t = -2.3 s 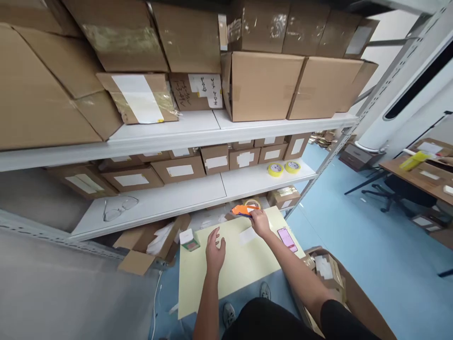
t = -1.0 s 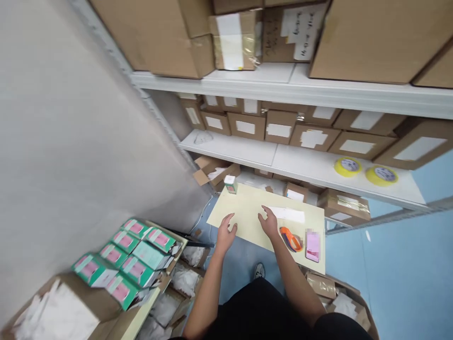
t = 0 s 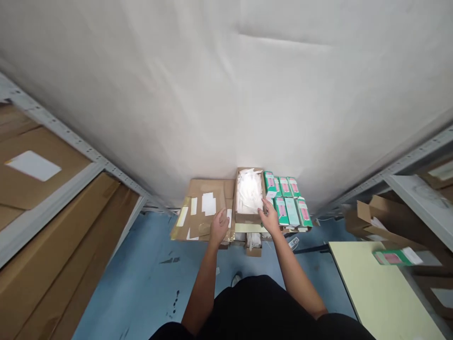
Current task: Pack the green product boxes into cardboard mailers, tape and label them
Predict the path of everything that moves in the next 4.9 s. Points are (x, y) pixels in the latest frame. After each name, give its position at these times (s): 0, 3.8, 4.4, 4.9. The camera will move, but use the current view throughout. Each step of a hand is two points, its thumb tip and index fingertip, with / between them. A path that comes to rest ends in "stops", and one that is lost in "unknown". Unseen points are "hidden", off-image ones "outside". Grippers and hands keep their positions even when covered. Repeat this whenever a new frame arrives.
brown cardboard mailer box: (205, 205) (205, 211) (208, 199) (279, 210)
right hand: (260, 209)/(260, 199) (210, 227)/(215, 216) (218, 205)/(228, 195) (295, 236)/(303, 223)

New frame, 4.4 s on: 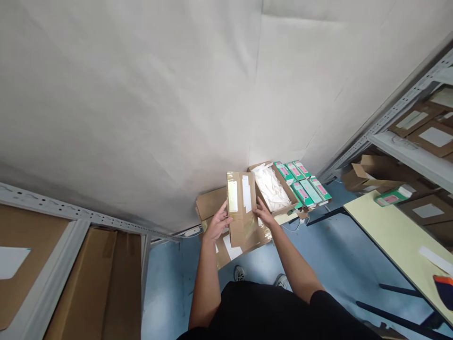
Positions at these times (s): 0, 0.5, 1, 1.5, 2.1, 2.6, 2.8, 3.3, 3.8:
brown cardboard mailer box: (242, 208) (325, 193) (424, 209) (448, 211) (403, 217) (434, 227) (438, 233) (436, 228) (426, 227)
left hand: (233, 218)/(226, 200) (311, 196)/(302, 177) (394, 196)/(391, 181) (419, 193)/(420, 187) (402, 211)/(398, 206) (437, 224)/(423, 210) (437, 211)/(418, 201) (433, 209)/(424, 205) (416, 213)/(413, 206)
right hand: (255, 210)/(257, 197) (345, 210)/(342, 197) outside outside (414, 244)/(415, 242) (444, 249)/(439, 243) outside/(448, 252) (452, 247)/outside (436, 244)/(442, 239)

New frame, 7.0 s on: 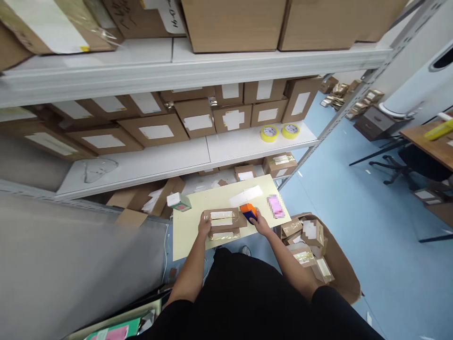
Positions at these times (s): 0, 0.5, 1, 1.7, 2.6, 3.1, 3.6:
orange and blue tape dispenser: (248, 212) (226, 219) stops
right hand: (250, 218)/(251, 210) (227, 225)/(229, 214) (228, 225)/(229, 217) (229, 221)/(233, 219) stops

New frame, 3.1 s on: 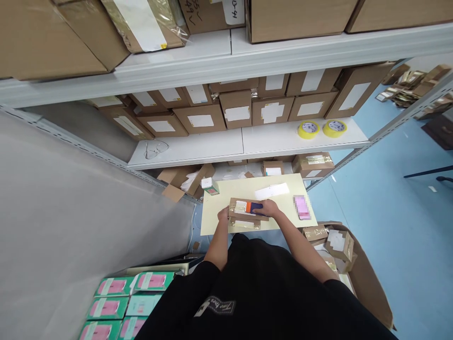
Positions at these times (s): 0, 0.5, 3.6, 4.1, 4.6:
orange and blue tape dispenser: (254, 207) (253, 207) (287, 216) stops
brown cardboard mailer box: (244, 212) (245, 213) (242, 212) (242, 201) (245, 200)
left hand: (229, 205)/(229, 207) (232, 203)/(233, 206) (233, 218)/(230, 212) (230, 209)/(227, 202) (233, 213)/(231, 206)

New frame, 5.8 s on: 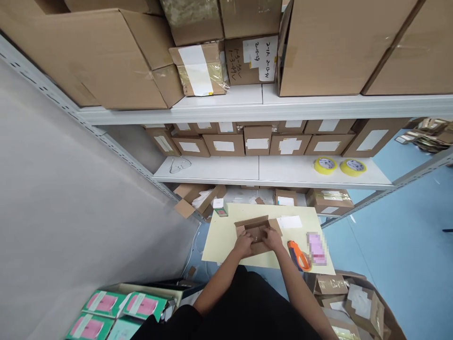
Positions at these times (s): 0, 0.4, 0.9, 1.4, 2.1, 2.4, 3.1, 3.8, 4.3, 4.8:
brown cardboard mailer box: (257, 236) (254, 232) (255, 239) (227, 267) outside outside outside outside (227, 279) (247, 237)
white paper packing strips: hidden hidden hidden hidden hidden hidden outside outside (229, 284) (246, 239)
left hand: (256, 254)/(257, 245) (249, 251)/(249, 240) (245, 249)/(245, 247) (223, 296)/(223, 290) outside outside outside outside (220, 304)/(223, 305) (236, 250)/(239, 246)
right hand: (263, 237)/(261, 231) (257, 229)/(256, 217) (257, 226)/(259, 227) (226, 248)/(222, 238) outside outside outside outside (235, 265)/(229, 251) (260, 236)/(258, 224)

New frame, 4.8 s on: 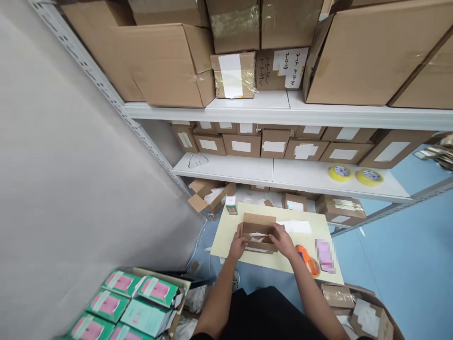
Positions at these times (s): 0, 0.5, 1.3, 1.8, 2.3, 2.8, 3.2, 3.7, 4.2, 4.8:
brown cardboard mailer box: (258, 234) (254, 235) (254, 235) (254, 235) (256, 234) (258, 233) (245, 261) outside outside outside
green product box: (231, 205) (231, 205) (224, 204) (247, 216) (257, 235) (258, 237) (245, 264) outside outside outside
left hand: (246, 246)/(249, 243) (229, 218)/(229, 212) (215, 210)/(216, 199) (237, 223)/(229, 205) (249, 240)/(249, 227) (250, 246)/(249, 246) (241, 284)/(242, 284) outside outside outside
right hand: (271, 234)/(270, 223) (239, 213)/(241, 204) (229, 210)/(233, 201) (257, 217)/(264, 211) (272, 233)/(281, 226) (271, 236)/(272, 225) (255, 251)/(252, 240) (189, 327)/(182, 314) outside outside

